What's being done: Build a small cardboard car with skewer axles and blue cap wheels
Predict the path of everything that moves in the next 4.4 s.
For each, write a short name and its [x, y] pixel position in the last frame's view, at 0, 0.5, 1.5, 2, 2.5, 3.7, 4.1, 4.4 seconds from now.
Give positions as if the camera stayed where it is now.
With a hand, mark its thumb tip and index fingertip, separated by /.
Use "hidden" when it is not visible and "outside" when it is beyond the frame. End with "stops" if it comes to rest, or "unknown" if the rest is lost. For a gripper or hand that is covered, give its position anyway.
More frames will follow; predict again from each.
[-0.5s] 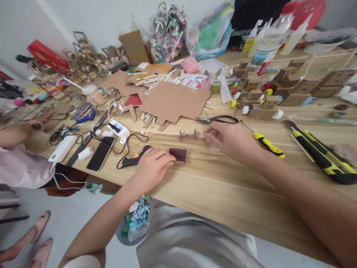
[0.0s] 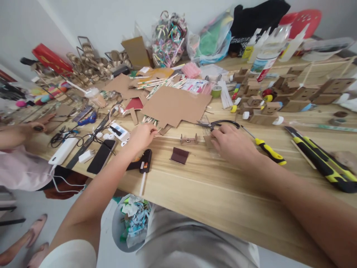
small U-shaped cardboard car chassis: [189, 139] [189, 139] [189, 139] [189, 139] [188, 138] [187, 132] [183, 137] [186, 137]
short wooden skewer: hidden hidden [189, 142] [218, 124] [212, 135] [214, 131] [219, 123] [211, 137]
left hand: [154, 133]/[156, 134] [150, 131]/[151, 134] [172, 143]/[174, 145] [181, 140]/[183, 128] [182, 141]/[182, 134] [183, 138]/[180, 131] [179, 140]/[178, 134] [183, 136]/[183, 127]
right hand: [212, 138]/[210, 140] [207, 134]/[208, 141] [203, 140]/[199, 141] [232, 128]/[228, 133] [229, 133]/[228, 136] [234, 130]/[236, 135] [240, 123]/[243, 128] [232, 134]/[229, 140]

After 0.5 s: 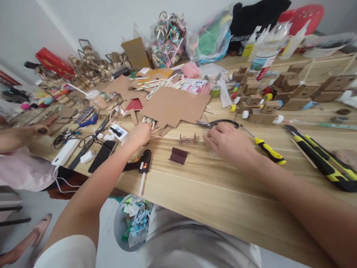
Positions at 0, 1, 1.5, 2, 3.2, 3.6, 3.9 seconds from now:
small U-shaped cardboard car chassis: [187, 140] [187, 140] [187, 140] [187, 138] [185, 132] [182, 137] [184, 137]
short wooden skewer: hidden [187, 142] [216, 124] [210, 134] [211, 130] [216, 122] [209, 137]
left hand: [149, 132]/[150, 134] [170, 143]/[172, 146] [180, 140]/[182, 128] [181, 141]/[180, 134] [182, 138]/[178, 131] [178, 140]/[177, 134] [182, 136]/[181, 127]
right hand: [206, 134]/[206, 140] [200, 139]/[196, 141] [230, 127]/[226, 132] [227, 132]/[226, 135] [231, 129]/[233, 134] [237, 123]/[240, 127] [229, 133]/[227, 140]

